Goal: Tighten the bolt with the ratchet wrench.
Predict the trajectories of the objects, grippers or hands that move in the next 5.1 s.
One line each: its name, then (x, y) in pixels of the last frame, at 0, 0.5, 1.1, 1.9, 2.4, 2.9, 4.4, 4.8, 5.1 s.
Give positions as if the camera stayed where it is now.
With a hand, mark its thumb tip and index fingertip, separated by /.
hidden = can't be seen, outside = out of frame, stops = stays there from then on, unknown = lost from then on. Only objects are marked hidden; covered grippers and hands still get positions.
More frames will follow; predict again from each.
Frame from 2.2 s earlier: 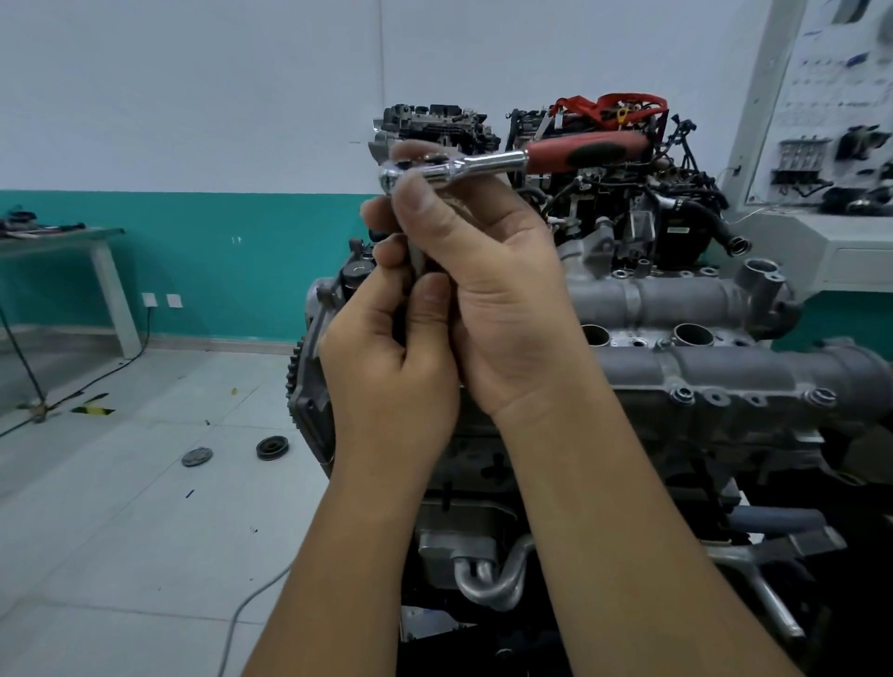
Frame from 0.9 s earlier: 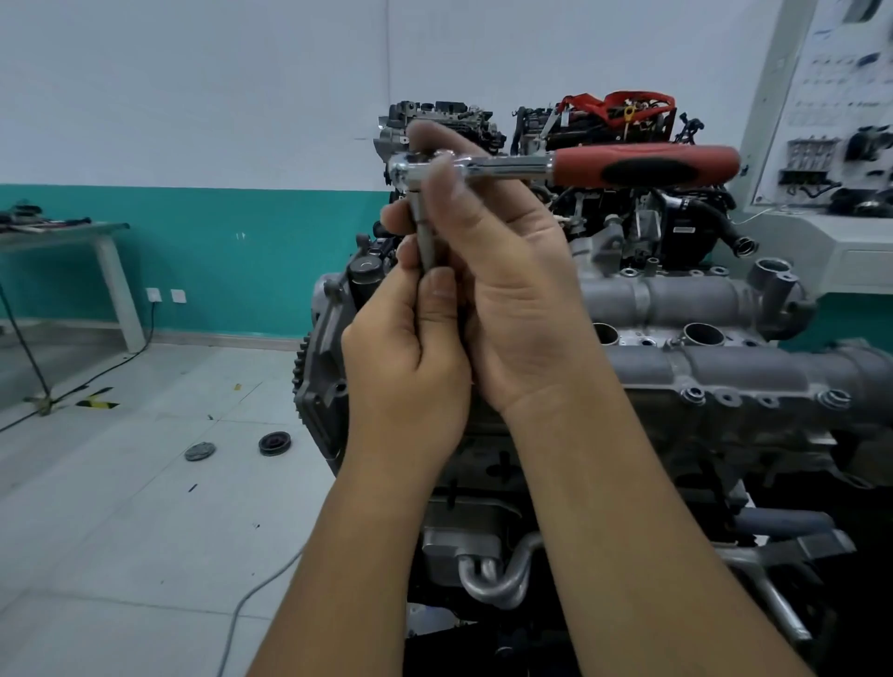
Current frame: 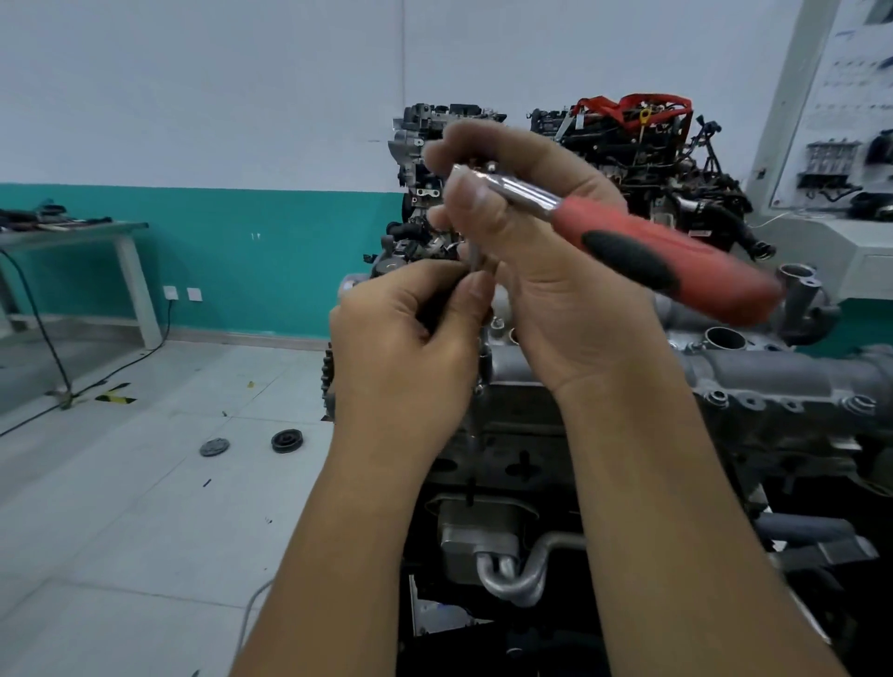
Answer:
ratchet wrench with red handle and long bit: (541, 204) (573, 189) (581, 190) (565, 184) (561, 204) (554, 170) (556, 180) (549, 209) (557, 182)
left hand: (481, 270)/(495, 285) (483, 268)/(500, 300) (488, 270)/(501, 282) (481, 264)/(492, 260) (488, 262)/(501, 275) (470, 267)/(483, 273) (502, 264)/(504, 291) (477, 260)/(476, 302) (471, 261)/(478, 280)
right hand: (451, 195)/(452, 152) (467, 162)/(450, 151) (484, 160)/(461, 158) (464, 178)/(438, 174) (476, 169)/(461, 161) (445, 178)/(422, 184) (546, 135)/(491, 156) (443, 188)/(413, 179) (447, 166)/(407, 187)

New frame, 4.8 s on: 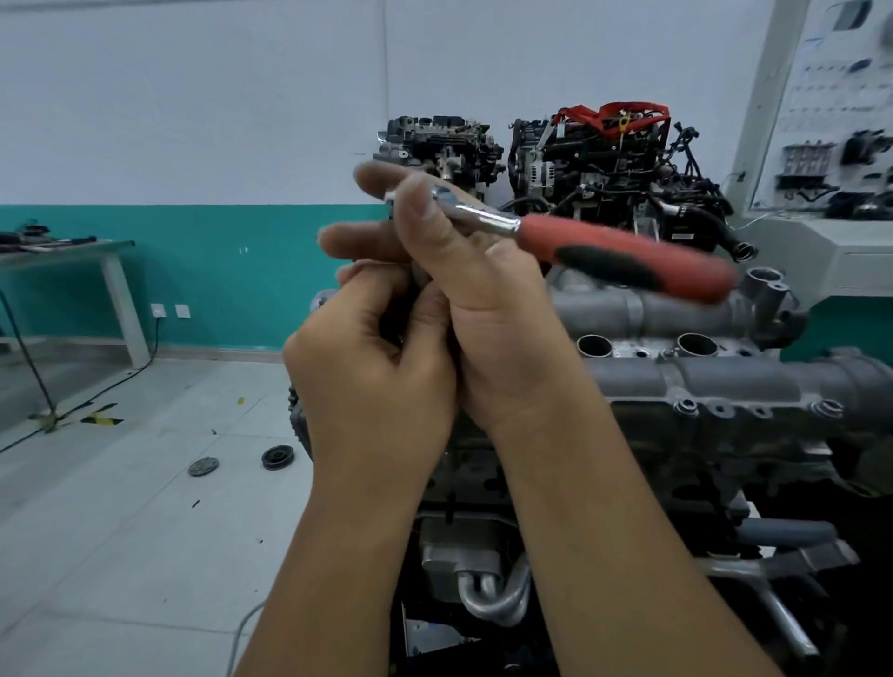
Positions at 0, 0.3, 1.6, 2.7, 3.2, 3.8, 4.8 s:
ratchet wrench with red handle and long bit: (502, 223) (509, 196) (538, 199) (538, 219) (511, 220) (512, 185) (515, 233)
left hand: (435, 277)/(435, 319) (429, 277)/(437, 296) (450, 283)/(459, 320) (450, 288)/(454, 290) (441, 283)/(442, 286) (444, 283)/(455, 280) (440, 271)/(465, 301)
right hand: (391, 206)/(362, 197) (395, 184)/(359, 205) (428, 184)/(397, 218) (400, 206)/(421, 198) (411, 211)/(421, 206) (457, 174)/(426, 183) (434, 199)/(412, 182)

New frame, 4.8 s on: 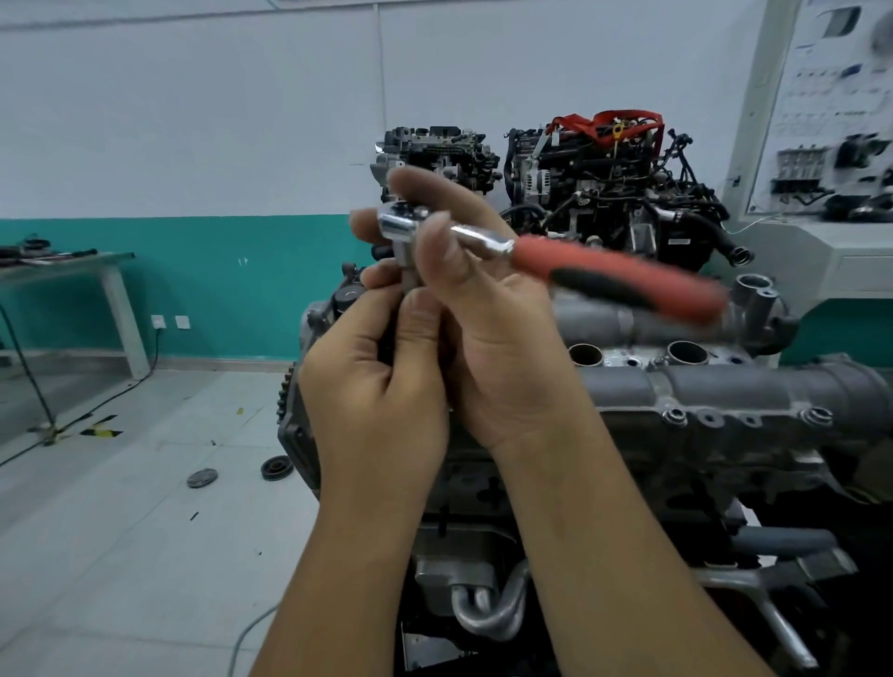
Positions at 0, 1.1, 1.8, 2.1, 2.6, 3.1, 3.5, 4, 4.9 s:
ratchet wrench with red handle and long bit: (495, 246) (494, 227) (490, 207) (489, 196) (485, 217) (470, 212) (481, 234) (488, 201) (491, 236)
left hand: (423, 284)/(447, 314) (430, 268)/(457, 325) (423, 259)/(453, 325) (435, 258)/(461, 321) (422, 256)/(458, 324) (393, 247)/(416, 282) (401, 256)/(423, 303) (413, 270)/(435, 292) (412, 256)/(435, 311)
right hand: (411, 215)/(391, 197) (423, 219)/(403, 201) (435, 216)/(429, 185) (457, 181)/(445, 184) (416, 219)/(418, 201) (394, 223)/(396, 214) (412, 215)/(413, 194) (458, 188)/(413, 190) (387, 233)/(376, 201)

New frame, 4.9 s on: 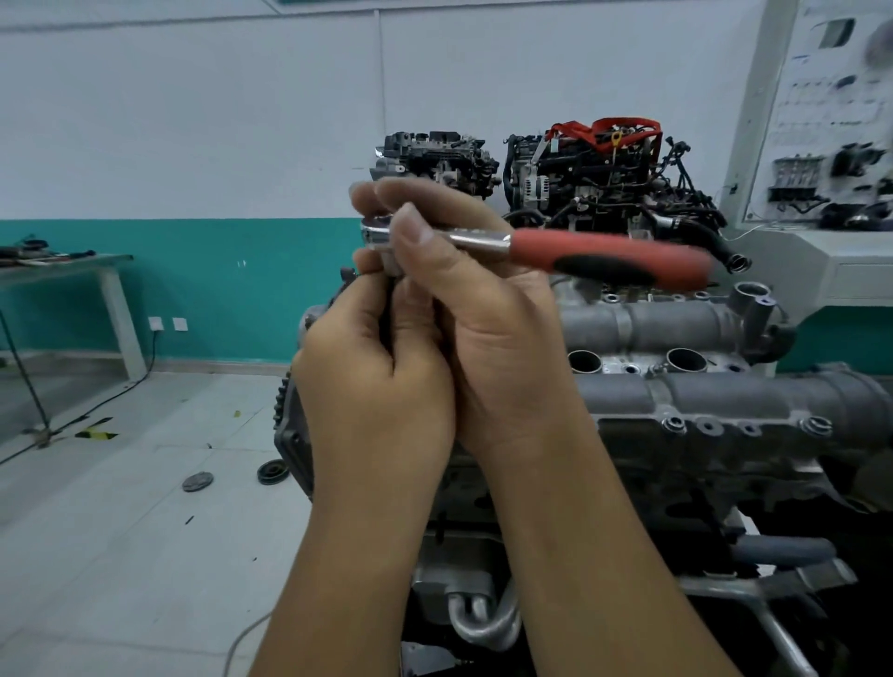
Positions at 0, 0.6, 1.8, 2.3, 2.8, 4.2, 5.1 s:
ratchet wrench with red handle and long bit: (491, 243) (511, 257) (519, 229) (491, 226) (496, 213) (468, 249) (466, 238)
left hand: (411, 261)/(434, 317) (444, 286)/(455, 335) (433, 288)/(443, 300) (421, 283)/(437, 307) (427, 289)/(449, 291) (422, 278)/(433, 304) (408, 289)/(418, 318)
right hand: (387, 238)/(376, 206) (406, 213)/(387, 200) (397, 233)/(374, 216) (415, 200)/(371, 197) (424, 211)/(374, 207) (401, 235)/(379, 202) (370, 245)/(362, 207)

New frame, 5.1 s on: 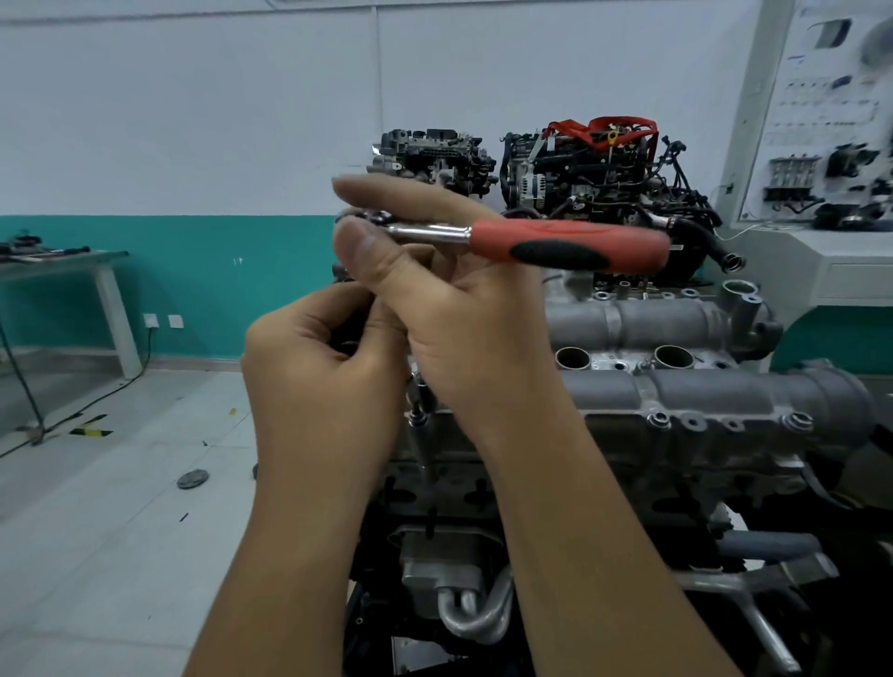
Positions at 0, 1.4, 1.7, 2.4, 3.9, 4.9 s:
ratchet wrench with red handle and long bit: (452, 235) (442, 270) (509, 238) (503, 216) (445, 200) (491, 216)
left hand: (395, 285)/(406, 314) (417, 305)/(423, 337) (421, 294)/(427, 339) (426, 290)/(440, 313) (424, 339)/(421, 382) (409, 384)/(408, 402)

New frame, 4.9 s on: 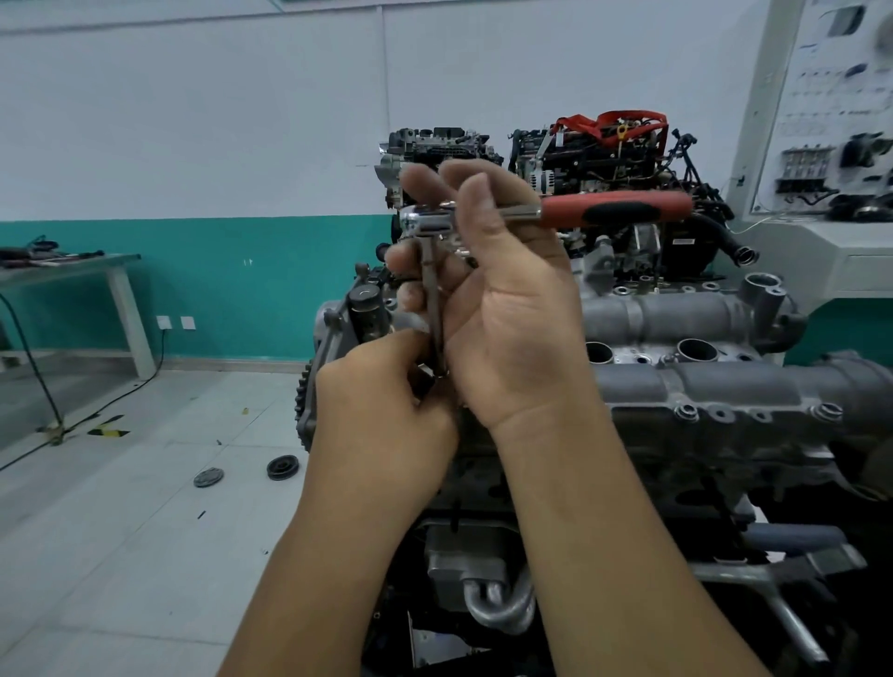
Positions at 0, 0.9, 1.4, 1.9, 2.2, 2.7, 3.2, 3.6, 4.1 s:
ratchet wrench with red handle and long bit: (523, 214) (526, 212) (514, 233) (511, 218) (485, 228) (500, 212) (506, 207) (487, 235) (491, 207)
left hand: (438, 379)/(440, 397) (451, 357)/(446, 390) (465, 354)/(456, 377) (466, 351)/(456, 378) (446, 352)/(437, 394) (453, 359)/(444, 381) (433, 377)/(423, 395) (430, 370)/(438, 406) (434, 364)/(438, 386)
right hand: (450, 194)/(434, 185) (456, 192)/(421, 192) (423, 226)/(406, 204) (427, 243)/(424, 215) (405, 238)/(415, 207) (421, 208)/(399, 209) (463, 170)/(401, 211) (408, 230)/(405, 211) (400, 226)/(404, 197)

